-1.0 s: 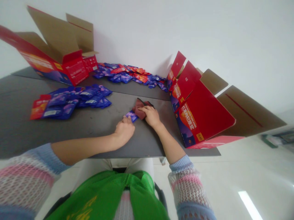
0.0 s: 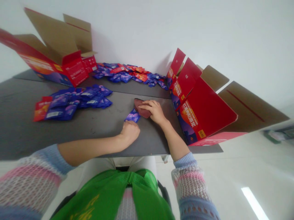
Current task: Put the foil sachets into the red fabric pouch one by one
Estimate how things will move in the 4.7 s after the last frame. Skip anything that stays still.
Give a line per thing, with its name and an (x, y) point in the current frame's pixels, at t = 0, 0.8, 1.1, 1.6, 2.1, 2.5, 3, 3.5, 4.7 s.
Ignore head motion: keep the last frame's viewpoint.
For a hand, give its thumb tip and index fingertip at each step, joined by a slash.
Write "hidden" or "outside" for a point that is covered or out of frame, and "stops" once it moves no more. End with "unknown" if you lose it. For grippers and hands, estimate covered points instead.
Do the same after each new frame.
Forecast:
reddish-brown cloth pouch: (142, 108) (143, 106) (133, 113) (144, 106) (131, 112) (137, 105) (129, 116) (142, 107) (138, 109)
left hand: (132, 127)/(131, 126) (132, 128)/(131, 127) (133, 128)/(132, 128) (132, 128)/(131, 125) (135, 128)/(133, 129) (134, 127)/(133, 124) (136, 130)/(136, 130) (133, 127)/(132, 126) (133, 125)/(133, 127)
right hand: (147, 110)/(139, 107) (147, 112)/(140, 104) (140, 118)/(131, 113) (147, 109)/(141, 105) (137, 117)/(128, 114) (139, 109)/(134, 105) (135, 121)/(130, 119) (147, 109)/(141, 106) (141, 111)/(134, 106)

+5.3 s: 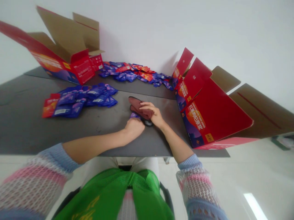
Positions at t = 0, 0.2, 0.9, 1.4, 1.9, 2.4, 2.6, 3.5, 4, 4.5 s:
reddish-brown cloth pouch: (140, 109) (145, 107) (151, 105) (138, 112) (158, 100) (152, 102) (140, 110) (147, 108) (147, 108) (145, 109)
blue foil sachet: (135, 116) (137, 114) (138, 113) (132, 120) (139, 111) (134, 103) (137, 100) (138, 96) hidden hidden
left hand: (138, 126)/(138, 127) (138, 126)/(137, 127) (137, 126)/(137, 127) (138, 127)/(138, 129) (143, 121)/(136, 117) (133, 111)/(131, 110) (131, 105)/(131, 104) (134, 102)/(133, 100) (75, 82)/(69, 89) (98, 90)/(93, 92)
right hand: (145, 110)/(138, 110) (152, 106)/(143, 102) (155, 111)/(147, 106) (144, 115)/(138, 113) (158, 102)/(158, 99) (156, 103)/(158, 97) (145, 111)/(144, 101) (152, 110)/(152, 98) (152, 111)/(149, 101) (150, 113)/(145, 103)

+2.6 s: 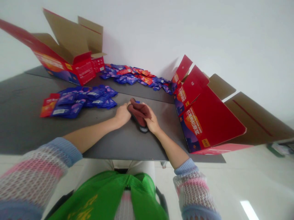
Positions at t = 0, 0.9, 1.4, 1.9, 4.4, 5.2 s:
reddish-brown cloth pouch: (139, 113) (146, 111) (146, 111) (144, 112) stops
left hand: (130, 107)/(131, 107) (133, 104)/(132, 103) (76, 82)/(69, 89) (99, 91)/(93, 93) (138, 119)/(132, 98) (135, 120)/(132, 99)
right hand: (144, 114)/(143, 104) (151, 113)/(151, 101) (150, 114)/(148, 104) (149, 116)/(144, 106) (144, 118)/(137, 110) (147, 116)/(140, 108)

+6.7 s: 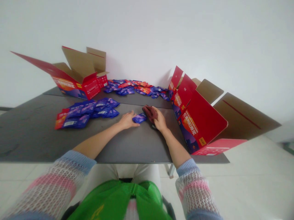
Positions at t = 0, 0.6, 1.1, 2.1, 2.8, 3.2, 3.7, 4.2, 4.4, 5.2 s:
reddish-brown cloth pouch: (150, 114) (139, 118) (148, 115) (150, 112) (148, 115) (143, 114) (148, 115) (149, 111) (141, 119) (145, 115)
blue foil sachet: (140, 118) (147, 115) (140, 119) (139, 113) (143, 123) (140, 125) (142, 123) stops
left hand: (139, 125)/(136, 114) (139, 125)/(138, 118) (138, 125)/(139, 119) (137, 117)/(137, 119) (141, 121)/(144, 124) (140, 123)/(144, 122) (140, 122)/(143, 122) (140, 123)/(144, 122) (138, 124)/(143, 122) (140, 122)/(144, 122)
right hand: (152, 116)/(151, 108) (142, 125)/(137, 119) (152, 120)/(149, 112) (152, 117)/(150, 109) (152, 121)/(147, 114) (148, 119)/(142, 113) (151, 119)/(145, 115) (153, 115)/(148, 110) (145, 122)/(139, 121) (149, 116)/(144, 113)

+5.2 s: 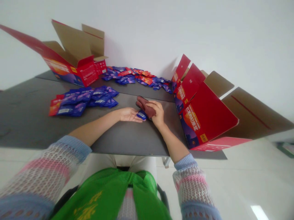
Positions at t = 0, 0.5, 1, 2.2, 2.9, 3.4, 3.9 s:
reddish-brown cloth pouch: (146, 107) (142, 110) hidden (138, 111) (151, 106) stops
blue foil sachet: (142, 115) (141, 118) (142, 118) hidden (108, 90) (88, 95) hidden
left hand: (140, 114)/(144, 114) (139, 115)/(144, 115) (140, 116)/(144, 115) (140, 116)/(143, 115) (103, 91)/(102, 88) (86, 98)/(84, 96) (97, 89)/(95, 89)
right hand: (150, 108)/(145, 105) (144, 114)/(140, 112) unknown

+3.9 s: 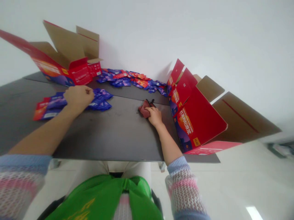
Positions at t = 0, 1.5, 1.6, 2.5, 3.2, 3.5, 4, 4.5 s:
reddish-brown cloth pouch: (146, 109) (146, 109) (147, 108) (130, 116) (137, 111) (133, 113) (144, 110) (133, 113)
blue foil sachet: hidden (134, 92) (136, 94) (136, 100) stops
left hand: (91, 92)/(88, 91) (131, 96)/(130, 96) (131, 97)/(130, 96) unknown
right hand: (150, 114)/(146, 108) (148, 114)/(144, 109) (148, 115)/(144, 109) (136, 122)/(130, 114) (139, 116)/(135, 106) (135, 119)/(130, 112) (145, 111)/(142, 105) (138, 116)/(132, 116)

